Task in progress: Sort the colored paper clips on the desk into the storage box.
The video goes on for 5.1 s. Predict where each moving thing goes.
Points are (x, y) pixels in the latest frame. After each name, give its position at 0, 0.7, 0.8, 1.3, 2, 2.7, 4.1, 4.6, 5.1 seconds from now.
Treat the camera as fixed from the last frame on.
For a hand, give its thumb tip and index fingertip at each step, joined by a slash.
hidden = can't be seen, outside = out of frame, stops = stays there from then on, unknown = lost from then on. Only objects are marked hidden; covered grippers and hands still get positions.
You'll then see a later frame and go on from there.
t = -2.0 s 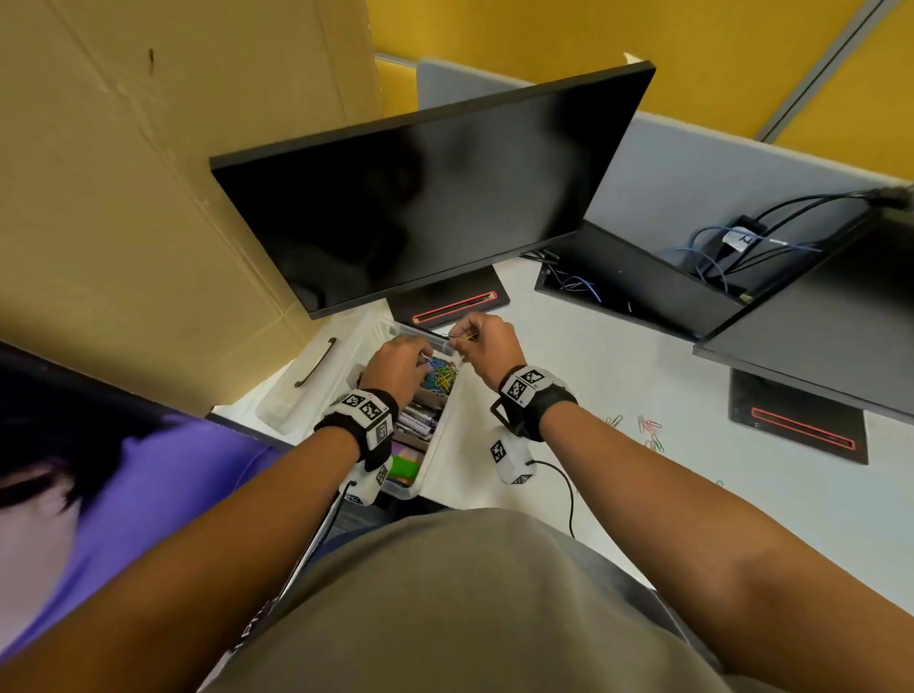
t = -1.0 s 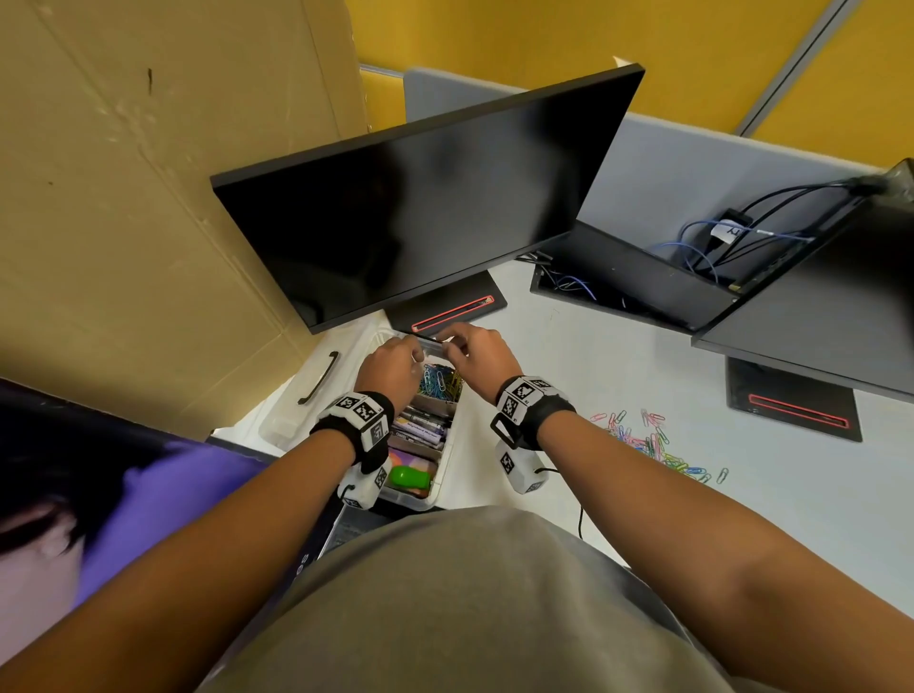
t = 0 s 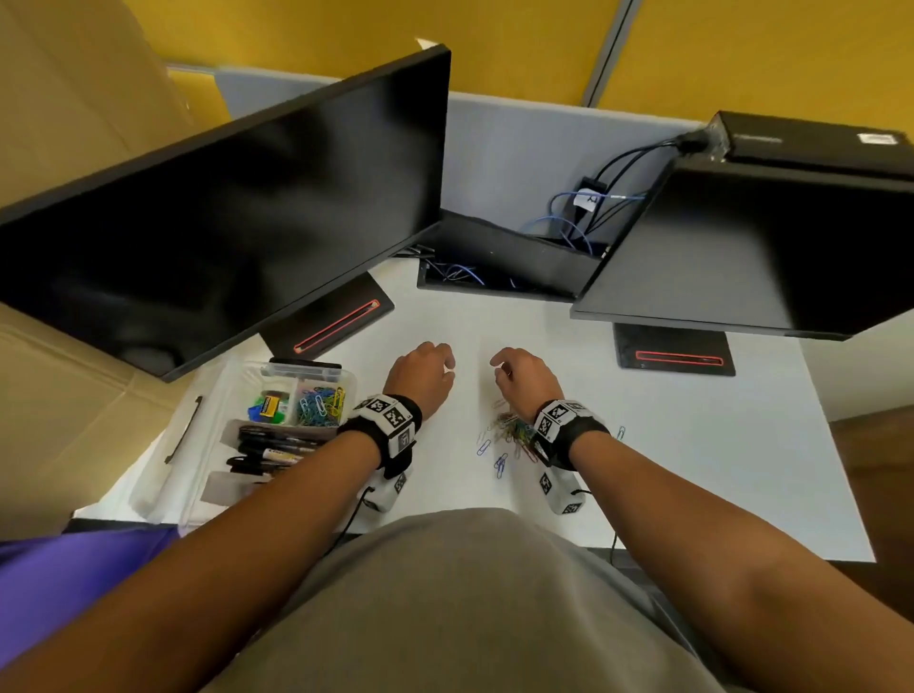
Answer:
pile of colored paper clips: (511, 436) (548, 418) (551, 417) (553, 416) (553, 419) (531, 440) stops
small bunch of paper clips: hidden hidden hidden hidden (554, 408) (500, 368) (325, 382) (307, 394) hidden
left hand: (446, 367)/(448, 364) (512, 420)/(496, 385) (517, 431)/(499, 392) (520, 436)/(516, 404) (509, 407)/(508, 409) (463, 379)/(462, 381) (272, 402)/(281, 392) (269, 403)/(281, 394) (310, 381)/(315, 379)
right hand: (500, 370)/(491, 364) (542, 412)/(557, 391) (539, 420)/(553, 392) (550, 437)/(550, 412) (557, 410)/(551, 409) (506, 374)/(502, 370) (327, 389)/(329, 388) (314, 393)/(309, 383) (359, 359)/(350, 356)

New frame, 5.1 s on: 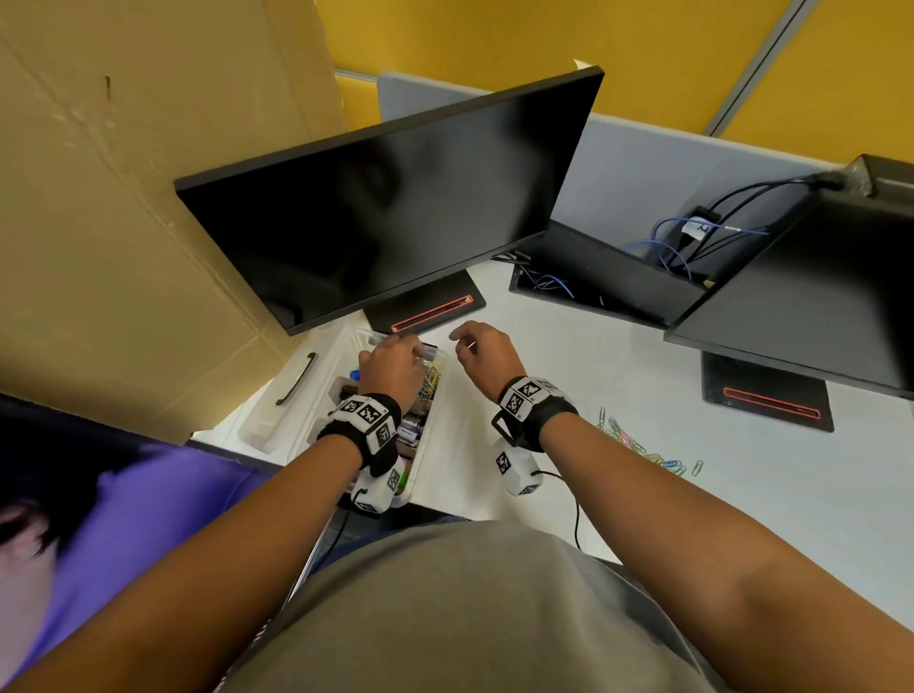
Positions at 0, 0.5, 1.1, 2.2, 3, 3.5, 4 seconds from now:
pile of colored paper clips: (643, 447) (643, 447) (643, 447) (655, 431) (637, 434) (616, 432) (616, 432)
small bunch of paper clips: hidden hidden hidden hidden hidden (635, 422) (610, 386)
left hand: (415, 354)/(419, 353) (523, 388)/(524, 375) (563, 464)/(557, 418) (617, 454)/(595, 417) (594, 420)/(590, 418) (586, 412)/(585, 412) (563, 390)/(563, 390)
right hand: (462, 342)/(452, 338) (564, 396)/(558, 383) (668, 453)/(668, 434) (625, 458)/(634, 434) (635, 442)/(631, 437) (644, 432)/(638, 427) (623, 395)/(619, 389)

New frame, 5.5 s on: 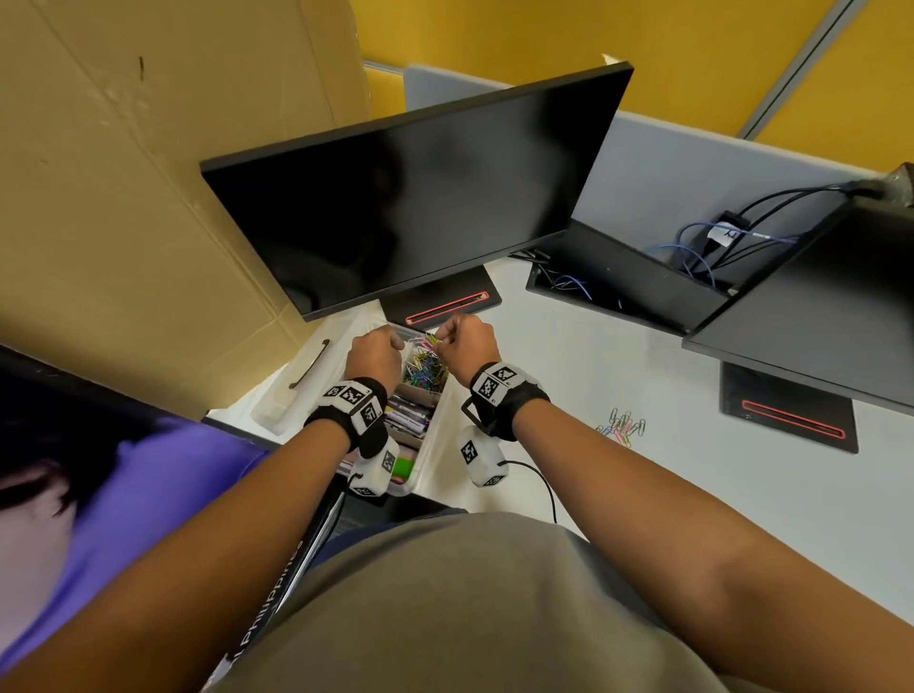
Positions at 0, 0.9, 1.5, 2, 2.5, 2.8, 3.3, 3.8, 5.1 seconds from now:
pile of colored paper clips: (621, 426) (621, 426) (621, 426) (621, 426) (623, 449) (630, 454) (637, 461) (638, 445) (605, 432)
left hand: (385, 352)/(406, 349) (413, 352)/(419, 361) (481, 345)/(483, 339) (555, 399)/(555, 381) (575, 489)/(588, 416) (590, 485)/(604, 413) (614, 490)/(615, 428) (617, 458)/(613, 427) (595, 425)/(594, 418)
right hand: (439, 345)/(438, 342) (448, 330)/(445, 339) (516, 362)/(508, 361) (610, 415)/(607, 407) (642, 442)/(630, 425) (639, 453)/(627, 437) (651, 497)/(658, 466) (644, 471)/(648, 444) (633, 434)/(626, 419)

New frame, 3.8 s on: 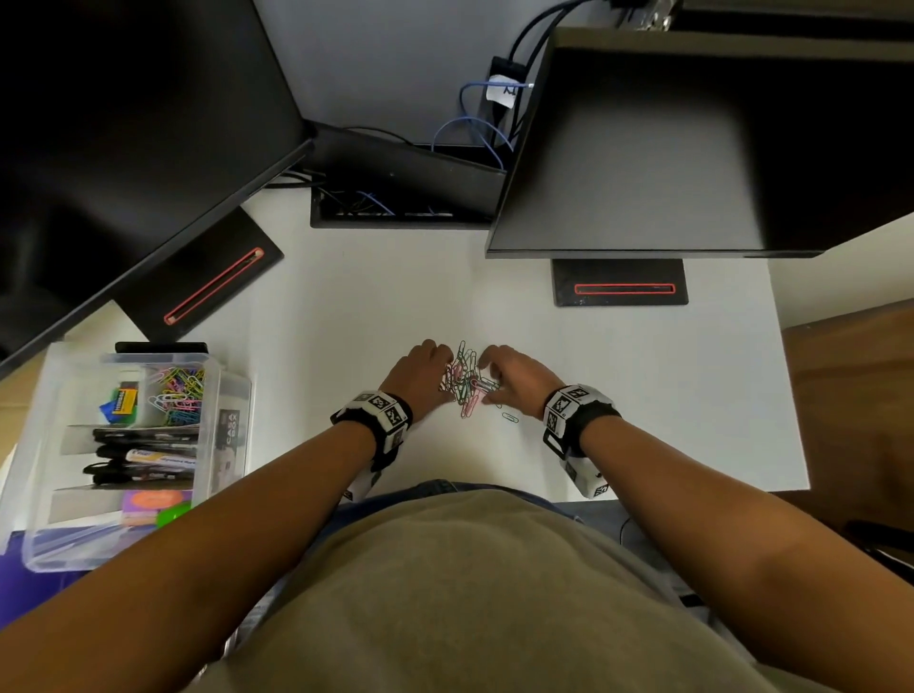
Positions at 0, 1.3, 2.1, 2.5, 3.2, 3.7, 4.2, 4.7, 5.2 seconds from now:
pile of colored paper clips: (467, 380) (435, 376) (452, 373) (370, 442) stops
small bunch of paper clips: hidden (452, 361) (459, 345) (448, 334) (281, 325) (155, 355) (144, 389) hidden hidden
small bunch of paper clips: hidden hidden (433, 372) (416, 362) (242, 338) (175, 383) hidden hidden hidden
left hand: (455, 397)/(446, 363) (422, 372)/(421, 363) (424, 369)/(422, 366) (411, 361)/(407, 362) (248, 343)/(240, 342) (175, 386)/(164, 386) (99, 402)/(125, 396) (117, 391)/(142, 386) (231, 347)/(243, 341)
right hand: (484, 401)/(484, 370) (465, 366)/(458, 350) (467, 344)/(467, 342) (454, 342)/(454, 341) (286, 325)/(285, 320) (166, 359)/(170, 353) (146, 388)/(154, 382) (168, 371)/(159, 364) (302, 353)/(285, 344)

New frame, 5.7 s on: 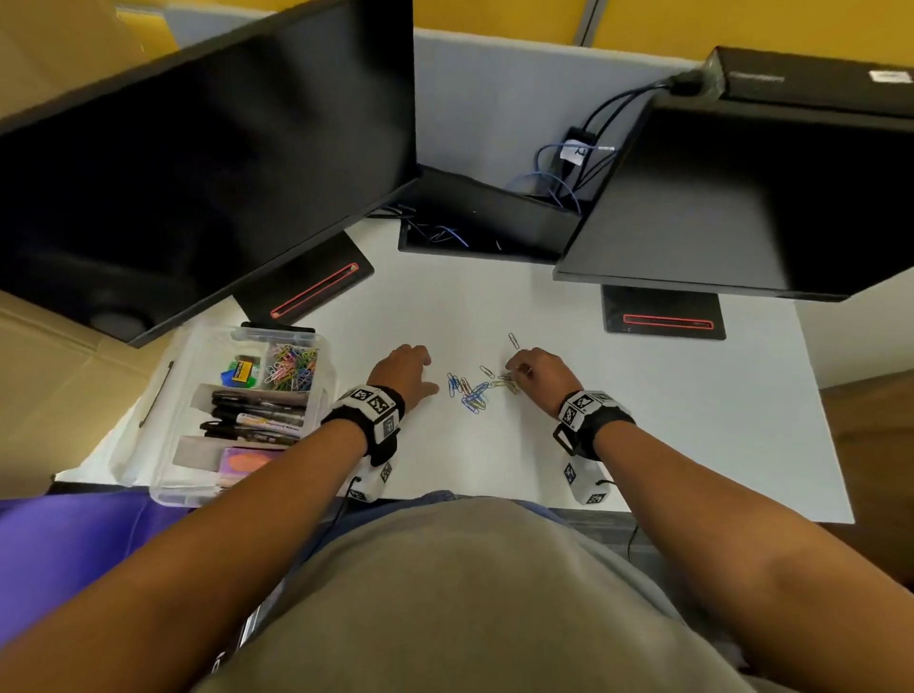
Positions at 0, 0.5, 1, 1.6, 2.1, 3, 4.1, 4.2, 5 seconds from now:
pile of colored paper clips: (478, 387) (524, 372) (528, 366) (532, 363) (522, 361) (499, 371) stops
small bunch of paper clips: hidden hidden hidden hidden hidden (497, 342) (326, 332) (325, 331) (274, 356)
left hand: (435, 384)/(425, 363) (470, 412)/(446, 366) (476, 397)/(479, 370) (499, 398)/(489, 366) (489, 370)/(490, 371) (456, 342)/(458, 344) (304, 351)/(302, 362) (309, 351)/(302, 357) (243, 368)/(256, 358)
right hand: (515, 374)/(507, 372) (562, 422)/(565, 410) (540, 405)/(544, 403) (531, 401)/(544, 369) (530, 371)/(531, 372) (509, 344)/(510, 349) (325, 333)/(328, 335) (323, 332)/(327, 335) (282, 355)/(291, 347)

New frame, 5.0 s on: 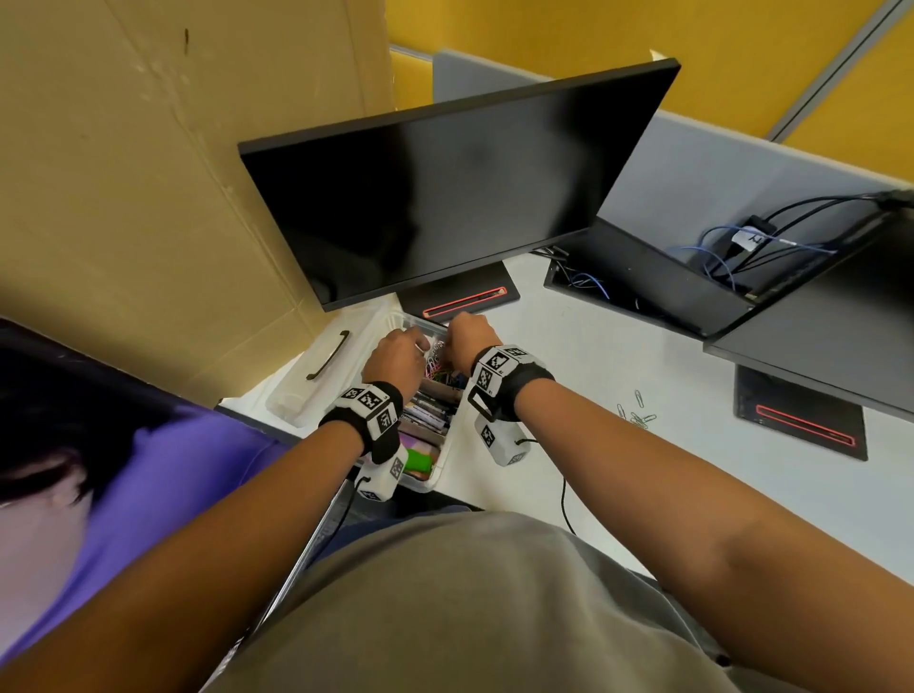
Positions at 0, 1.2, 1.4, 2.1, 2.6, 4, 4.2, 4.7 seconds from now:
pile of colored paper clips: (636, 414) (636, 414) (636, 414) (636, 414) (680, 418) (672, 404) (674, 403) (681, 403)
left hand: (414, 353)/(425, 347) (557, 370)/(559, 357) (576, 386)/(575, 367) (597, 436)/(605, 422) (638, 462)/(619, 408) (623, 424)/(621, 414) (627, 417)/(622, 414) (629, 411)/(624, 412)
right hand: (446, 351)/(454, 346) (598, 387)/(588, 383) (638, 411)/(625, 405) (675, 454)/(671, 448) (666, 465)/(672, 442) (646, 431)/(645, 423) (648, 423)/(646, 424) (656, 421)/(656, 418)

